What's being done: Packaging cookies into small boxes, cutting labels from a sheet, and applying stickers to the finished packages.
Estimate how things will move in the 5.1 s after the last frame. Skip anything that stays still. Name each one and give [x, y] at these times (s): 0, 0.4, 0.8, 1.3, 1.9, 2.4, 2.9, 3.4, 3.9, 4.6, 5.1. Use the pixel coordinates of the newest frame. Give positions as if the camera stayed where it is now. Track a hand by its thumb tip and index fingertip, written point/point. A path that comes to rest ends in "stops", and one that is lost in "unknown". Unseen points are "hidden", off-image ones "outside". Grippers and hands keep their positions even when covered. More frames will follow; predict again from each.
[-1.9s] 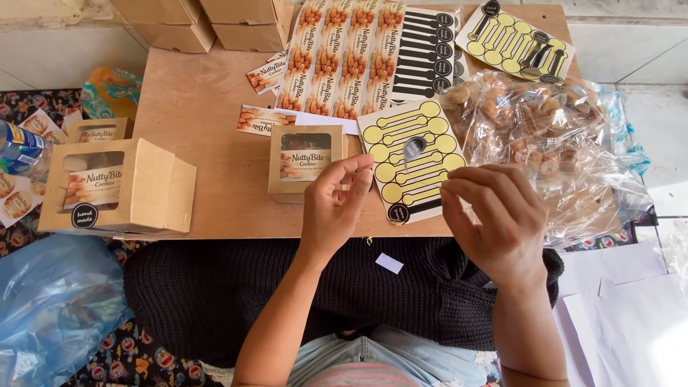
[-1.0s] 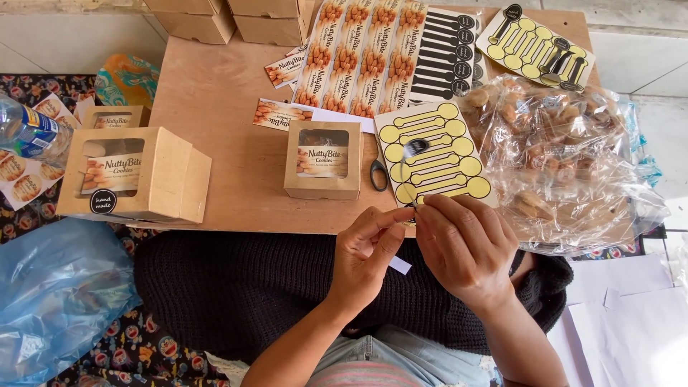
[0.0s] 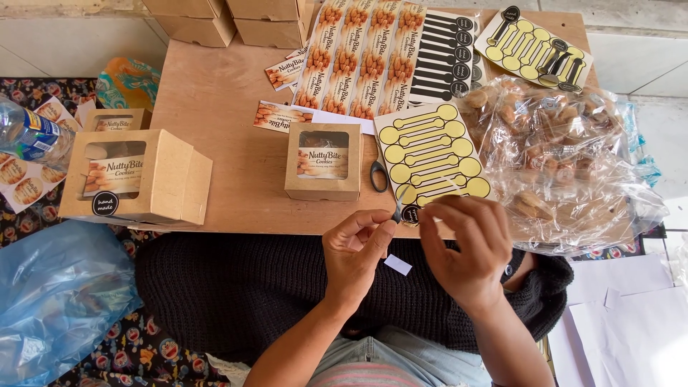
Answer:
black 'hand made' seal sticker: [400, 209] [410, 208] [412, 204] [418, 204] [371, 217] [374, 228] [366, 218] [341, 211] [329, 206] stops
left hand: [394, 226]/[392, 215] [394, 234]/[392, 224] [388, 228]/[386, 219] [384, 237]/[383, 227] [350, 244]/[351, 236] [351, 243]/[352, 237] [348, 249]/[348, 240] [328, 255]/[331, 252] [325, 255]/[328, 252] [324, 253]/[326, 250] [328, 250]/[329, 247]
right hand: [429, 207]/[426, 205] [444, 189]/[472, 180] [422, 217]/[461, 220] [446, 211]/[472, 208] [377, 263]/[407, 224] [385, 235]/[412, 244] [386, 234]/[395, 234] [353, 197]/[357, 193] [332, 192]/[338, 188] [327, 192]/[333, 186] [325, 190]/[328, 188]

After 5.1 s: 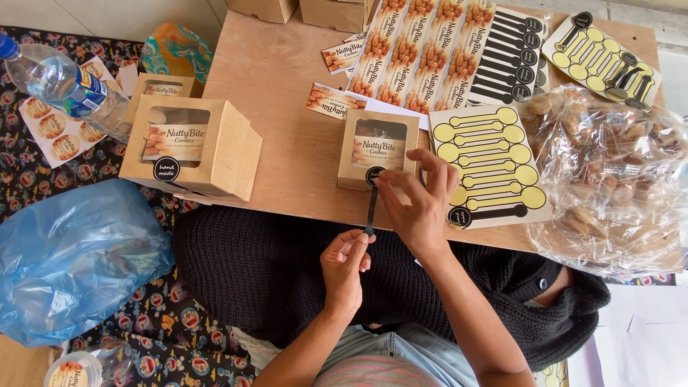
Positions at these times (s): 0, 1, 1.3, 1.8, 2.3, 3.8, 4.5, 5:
black 'hand made' seal sticker: [374, 193] [374, 191] [376, 191] [377, 189] [377, 186] [407, 163] [415, 149] [418, 151]
labelled NuttyBite cookie box: [378, 149] [378, 149] [378, 149] [378, 149] [380, 148] [407, 115] [422, 112] [425, 116]
left hand: [368, 237]/[368, 235] [365, 238]/[366, 237] [366, 239]/[369, 236] [352, 240]/[348, 221] [352, 160]/[344, 155] [372, 137]/[350, 104] [385, 129]/[364, 93] [389, 133]/[370, 96]
right hand: [378, 177]/[383, 175] [370, 234]/[374, 234] [373, 234]/[375, 238] [374, 238]/[378, 232] [375, 233]/[382, 224] [404, 211]/[409, 214] [407, 177]/[414, 183] [412, 172]/[425, 181]

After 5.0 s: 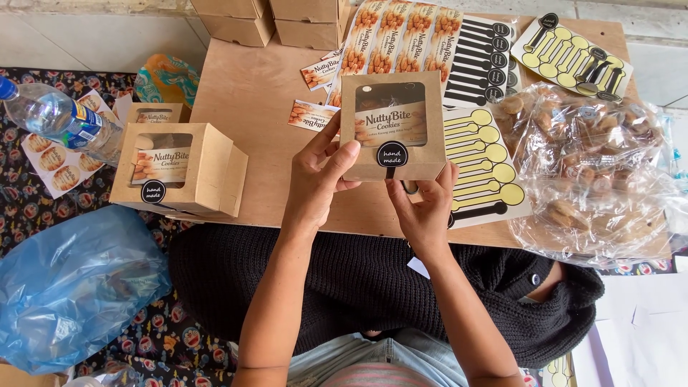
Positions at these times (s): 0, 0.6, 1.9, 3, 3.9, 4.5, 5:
black 'hand made' seal sticker: [392, 158] [395, 164] [390, 194] [144, 194] [127, 186] [116, 191] [116, 191]
labelled NuttyBite cookie box: [392, 125] [397, 128] [384, 156] [149, 153] [139, 156] [133, 159] [133, 159]
left hand: [358, 144]/[341, 110] [363, 150]/[345, 113] [362, 189]/[332, 143] [86, 180]/[95, 146] [70, 175]/[91, 152] outside [224, 53]/[220, 16]
right hand: [389, 179]/[402, 187] [392, 172]/[407, 171] [394, 186]/[424, 156] [197, 214]/[204, 149] [175, 224]/[171, 159] [194, 221]/[196, 159] [293, 107]/[310, 58]

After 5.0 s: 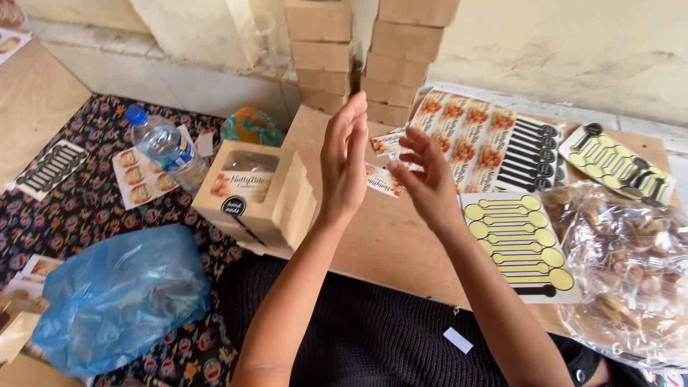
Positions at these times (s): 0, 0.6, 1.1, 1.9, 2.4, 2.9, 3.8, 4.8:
black 'hand made' seal sticker: [233, 209] [233, 209] [233, 209] [233, 209] [233, 209] [233, 209] [241, 204] [241, 186]
labelled NuttyBite cookie box: [249, 186] [249, 186] [249, 186] [249, 186] [249, 186] [249, 186] [257, 179] [257, 164]
stack of labelled cookie boxes: [271, 225] [271, 225] [271, 225] [271, 225] [271, 225] [271, 225] [279, 224] [280, 207]
empty kraft window box: [417, 9] [417, 9] outside [411, 219] [409, 221] stops
left hand: [363, 121]/[360, 94] outside outside [388, 240]/[380, 213] [374, 241]/[372, 220] [348, 271]/[327, 255] [305, 243]/[220, 236] [358, 200]/[344, 162]
right hand: [388, 165]/[408, 130] [453, 24]/[478, 5] [487, 25]/outside [422, 272]/[440, 232] [421, 264]/[431, 234] [412, 267]/[425, 239] [306, 272]/[315, 226] [434, 140]/[445, 119]

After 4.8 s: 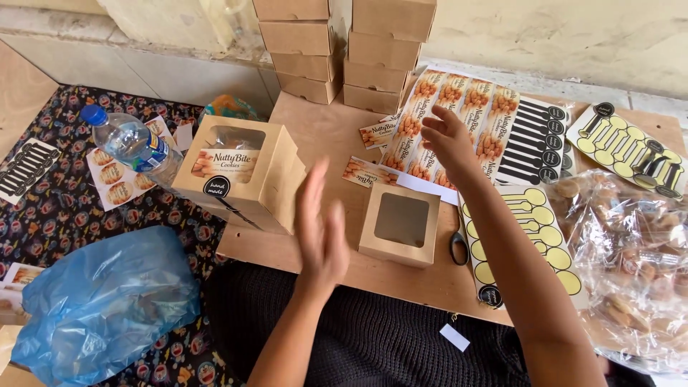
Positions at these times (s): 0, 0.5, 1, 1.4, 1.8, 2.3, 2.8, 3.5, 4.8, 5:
stack of empty kraft boxes: [385, 52] [385, 42] [414, 46] [450, 56] [452, 62] stops
stack of empty kraft boxes: [301, 48] [301, 48] [301, 48] [301, 48] [301, 48] [285, 35] [291, 37] [368, 40] [385, 65] [385, 65]
left hand: [337, 203]/[321, 161] [355, 109]/[333, 85] [371, 124]/[361, 92] [393, 126]/[389, 100] [339, 103]/[335, 88] [268, 78]/[252, 71] [277, 79]/[267, 72] [339, 97]/[334, 87] [269, 295]/[253, 267] [217, 249]/[172, 223]
right hand: [422, 131]/[433, 108] [394, 109]/[409, 79] [411, 125]/[424, 93] [447, 134]/[457, 103] [472, 119]/[481, 100] [333, 100]/[333, 73] [326, 109]/[331, 72] [381, 131]/[401, 98] [340, 209]/[329, 173] [300, 251]/[299, 213]

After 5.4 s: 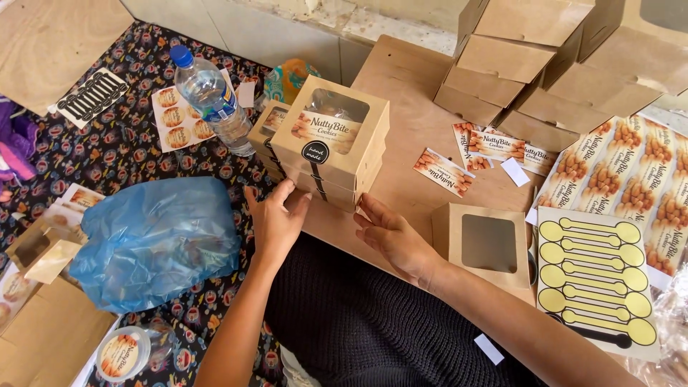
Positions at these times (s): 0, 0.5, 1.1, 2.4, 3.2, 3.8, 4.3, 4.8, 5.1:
black 'hand made' seal sticker: [315, 154] [364, 96] [394, 33] [406, 17] stops
labelled NuttyBite cookie box: [331, 129] [373, 76] [402, 21] [412, 19] stops
stack of labelled cookie boxes: [334, 182] [365, 133] [389, 80] [402, 68] stops
left hand: [311, 196]/[299, 190] [343, 152]/[331, 143] [367, 101]/[357, 93] [372, 97]/[345, 66] [458, 261]/[449, 218] [468, 295]/[456, 230] [477, 303]/[448, 238] [480, 299]/[452, 237] [478, 298]/[445, 234]
right hand: [365, 235]/[367, 193] [393, 178]/[394, 139] [407, 120]/[418, 93] [426, 114]/[442, 85] [564, 277]/[589, 234] [493, 298]/[544, 270] [497, 295]/[522, 274] [496, 303]/[524, 278] [500, 305]/[523, 277]

